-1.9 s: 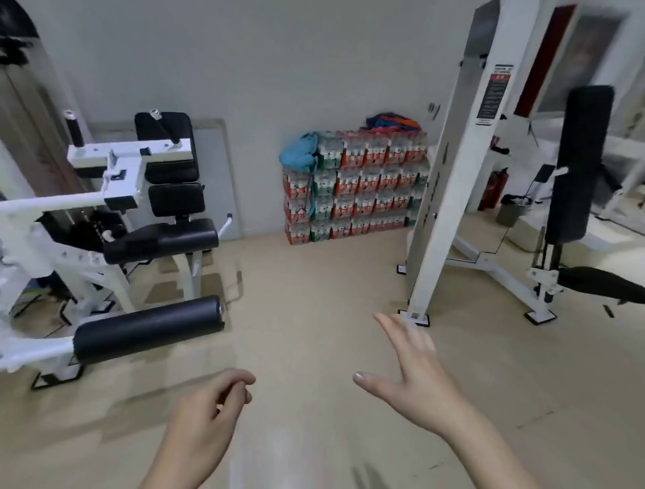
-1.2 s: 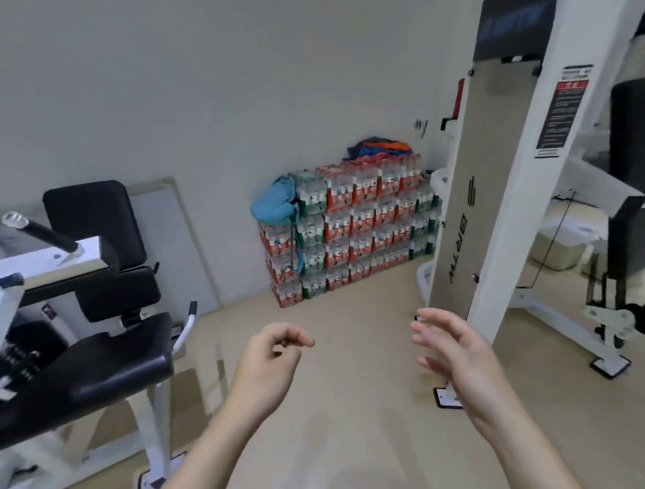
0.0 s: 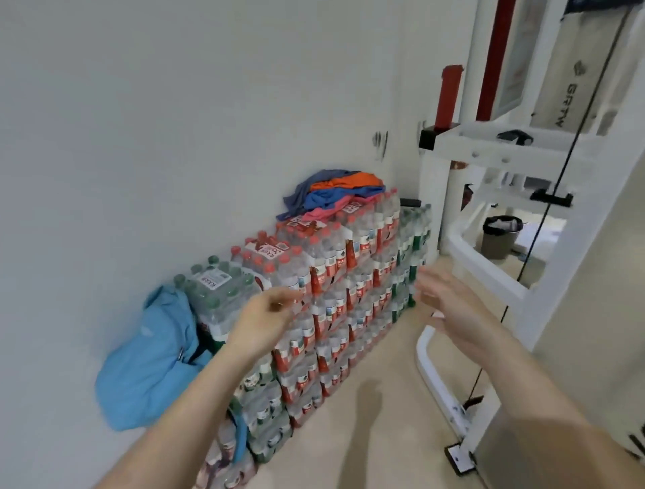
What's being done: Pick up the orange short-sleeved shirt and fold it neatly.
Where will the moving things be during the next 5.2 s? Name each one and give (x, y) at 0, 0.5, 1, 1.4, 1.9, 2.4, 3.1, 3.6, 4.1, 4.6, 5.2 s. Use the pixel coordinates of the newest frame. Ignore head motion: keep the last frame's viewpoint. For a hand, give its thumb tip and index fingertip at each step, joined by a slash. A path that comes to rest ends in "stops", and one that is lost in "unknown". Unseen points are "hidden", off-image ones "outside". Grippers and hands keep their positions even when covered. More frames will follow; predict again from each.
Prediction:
orange short-sleeved shirt with blue seams: (350, 180) (350, 180) (350, 180) (356, 178) (339, 151) (325, 148) (301, 158) (287, 166) (299, 143) (273, 136) (252, 263)
left hand: (288, 307)/(303, 291) (307, 213)/(316, 212) (329, 183)/(332, 182) (332, 182)/(333, 185) (318, 130)/(324, 136) (305, 124)/(312, 128) (296, 118)/(287, 121) (233, 102)/(239, 110) (205, 107)/(213, 116) (199, 101)/(202, 107) (173, 251)/(168, 252)
right hand: (416, 273)/(414, 266) (350, 209)/(359, 179) (353, 169)/(360, 162) (341, 186)/(341, 174) (347, 136)/(347, 144) (329, 142)/(327, 139) (274, 131)/(276, 123) (310, 175)/(303, 175) (306, 101)/(305, 110) (290, 103)/(293, 104) (269, 212)/(270, 212)

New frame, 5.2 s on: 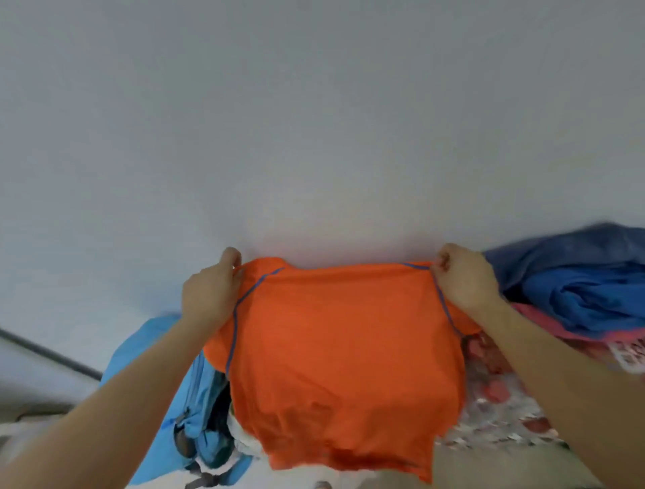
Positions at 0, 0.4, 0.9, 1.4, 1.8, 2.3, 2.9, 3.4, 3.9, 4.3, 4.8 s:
orange short-sleeved shirt with blue seams: (346, 358) (342, 350) (332, 349) (370, 342) (361, 343) (325, 338) (328, 329) (343, 284) (340, 335) (380, 375) (383, 365)
left hand: (239, 265)/(233, 261) (258, 287)/(267, 280) (245, 303)/(236, 278) (242, 327)/(230, 326) (226, 326)/(219, 317) (215, 304)/(210, 274) (224, 307)/(259, 262) (289, 188)/(303, 198) (340, 190)/(372, 182) (396, 336)/(396, 329) (396, 321)/(401, 296)
right hand: (440, 266)/(442, 266) (450, 274)/(449, 269) (350, 306)/(358, 282) (313, 307)/(316, 278) (242, 342)/(258, 308) (194, 350)/(231, 283) (253, 322)/(250, 328) (479, 205)/(450, 177) (587, 265)/(576, 241) (493, 306)/(483, 294) (433, 315)/(420, 303)

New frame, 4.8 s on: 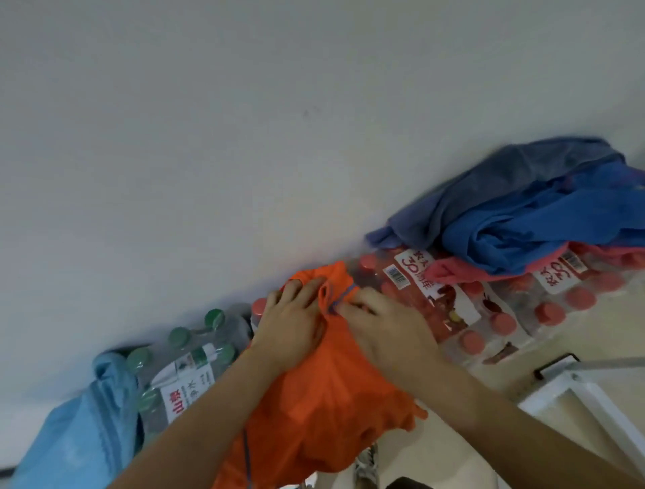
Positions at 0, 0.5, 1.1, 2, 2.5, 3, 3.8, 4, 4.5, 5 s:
orange short-sleeved shirt with blue seams: (317, 388) (294, 408) (278, 376) (264, 385) (252, 395) (250, 404) (278, 389) (276, 389) (270, 388) (273, 371)
left hand: (324, 324)/(325, 292) (256, 415)/(221, 387) (176, 302)/(165, 299) (153, 345)/(130, 357) (114, 409)/(118, 365) (147, 346)/(164, 351) (181, 351)/(165, 336) (159, 367)/(134, 334) (146, 357)/(125, 358) (127, 340)/(146, 322)
right hand: (352, 320)/(338, 306) (312, 328)/(321, 310) (346, 265)/(352, 269) (282, 340)/(299, 297) (145, 444)/(176, 366) (110, 435)/(154, 342) (205, 389)/(206, 358) (203, 392)/(203, 363) (328, 272)/(347, 264) (332, 251)/(335, 252)

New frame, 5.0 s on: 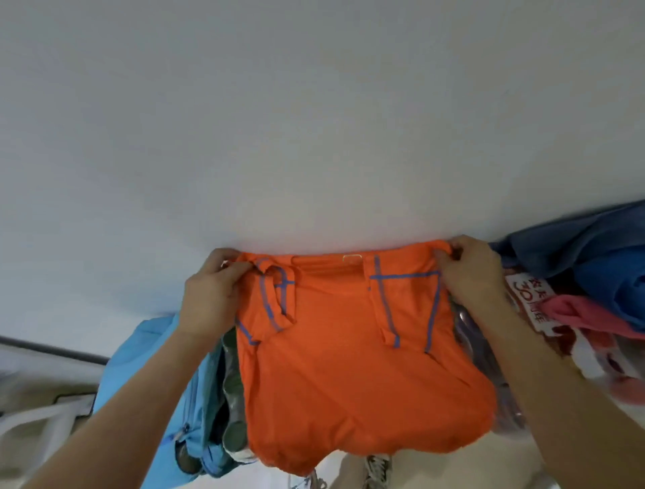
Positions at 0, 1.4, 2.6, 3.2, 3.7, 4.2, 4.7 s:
orange short-sleeved shirt with blue seams: (353, 353) (373, 361) (353, 376) (351, 388) (355, 362) (370, 453) (389, 487)
left hand: (233, 281)/(247, 269) (424, 266)/(432, 258) outside (281, 456)/(282, 480) (287, 455)/(281, 484) outside outside/(226, 480)
right hand: (438, 251)/(440, 253) (471, 349)/(466, 337) (447, 373)/(472, 376) outside/(476, 474) (435, 442)/(440, 449) (500, 484)/(497, 485) outside/(567, 481)

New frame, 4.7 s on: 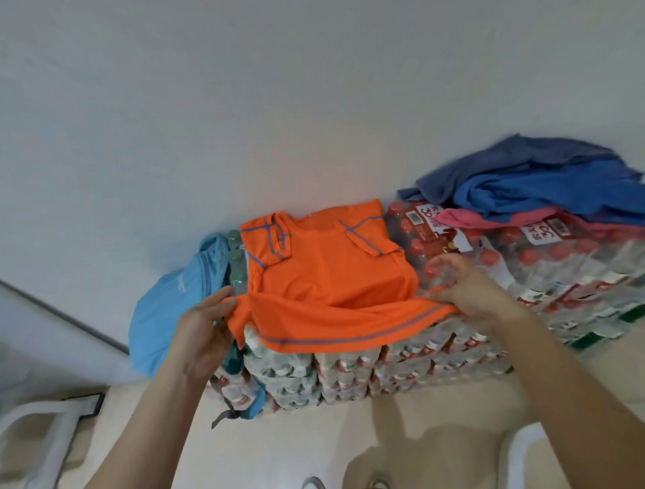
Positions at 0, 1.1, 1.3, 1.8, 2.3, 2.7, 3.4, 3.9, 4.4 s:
orange short-sleeved shirt with blue seams: (328, 277) (311, 249) (316, 253) (300, 244) (314, 250) (319, 250) (319, 254) (316, 246) (325, 228)
left hand: (234, 303)/(236, 287) (228, 208)/(231, 215) (234, 203)/(235, 212) (245, 233)/(238, 232) (260, 299)/(253, 295) (239, 303)/(240, 311) (269, 314)/(274, 281) (252, 307)/(267, 284) (228, 225)/(228, 212)
right hand: (423, 295)/(424, 268) (388, 182)/(387, 188) (381, 186)/(381, 191) (347, 225)/(354, 212) (330, 298)/(341, 262) (356, 303)/(341, 259) (401, 291)/(387, 266) (389, 272)/(378, 267) (420, 187)/(419, 185)

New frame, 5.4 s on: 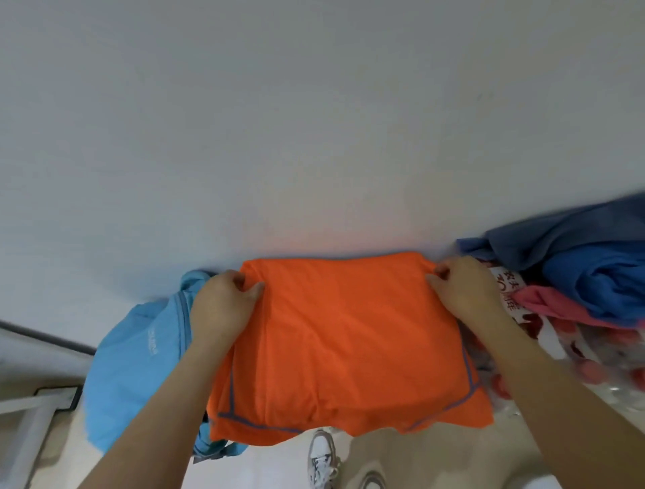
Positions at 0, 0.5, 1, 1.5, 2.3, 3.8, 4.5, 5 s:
orange short-sleeved shirt with blue seams: (348, 345) (343, 341) (322, 340) (317, 338) (321, 345) (313, 347) stops
left hand: (258, 278)/(241, 277) (249, 263)/(229, 260) (219, 274)/(199, 269) (401, 408)/(400, 377) (438, 406)/(448, 405) (207, 357)/(201, 349) (216, 314)/(203, 311) (220, 277)/(213, 279)
right hand: (430, 272)/(437, 279) (416, 266)/(422, 252) (405, 252)/(419, 244) (438, 331)/(435, 316) (436, 277)/(434, 280) (210, 444)/(230, 380) (170, 380)/(212, 341) (223, 352)/(225, 362)

